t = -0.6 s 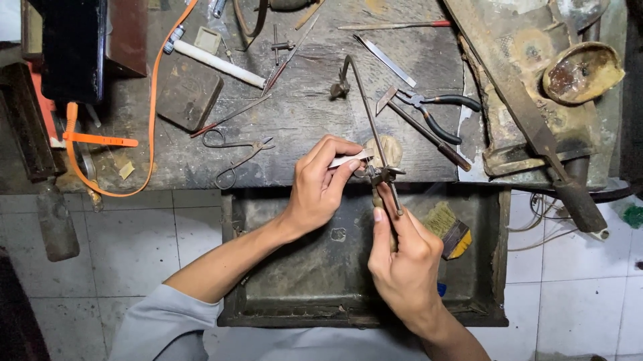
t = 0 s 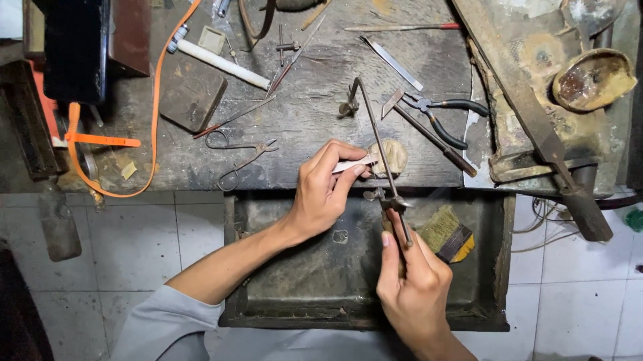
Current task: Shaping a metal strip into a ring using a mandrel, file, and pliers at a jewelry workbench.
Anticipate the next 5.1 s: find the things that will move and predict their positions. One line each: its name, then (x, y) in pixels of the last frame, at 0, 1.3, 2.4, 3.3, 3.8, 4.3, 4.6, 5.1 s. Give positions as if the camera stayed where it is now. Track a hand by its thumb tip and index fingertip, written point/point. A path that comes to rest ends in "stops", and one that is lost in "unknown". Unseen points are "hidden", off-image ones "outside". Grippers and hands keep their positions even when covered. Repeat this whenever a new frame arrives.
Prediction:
jeweler's saw with wooden handle: (390, 185) (389, 171) (390, 170) (391, 200) (447, 167) (447, 114) (453, 107) (453, 107)
silver metal strip: (356, 162) (355, 164) (355, 164) (356, 164) (356, 161) (353, 139) (358, 135) (363, 127)
left hand: (359, 165)/(362, 159) (361, 164)/(364, 159) (360, 165)/(363, 160) (360, 165)/(363, 159) (363, 163)/(364, 155) (358, 140)/(363, 128) (364, 137)/(365, 126) (369, 130)/(369, 121)
right hand: (389, 239)/(392, 211) (386, 221)/(391, 193) (386, 220)/(390, 192) (389, 251)/(396, 228) (465, 202)/(476, 183) (480, 139)/(482, 123) (419, 137)/(430, 121) (388, 126)/(386, 123)

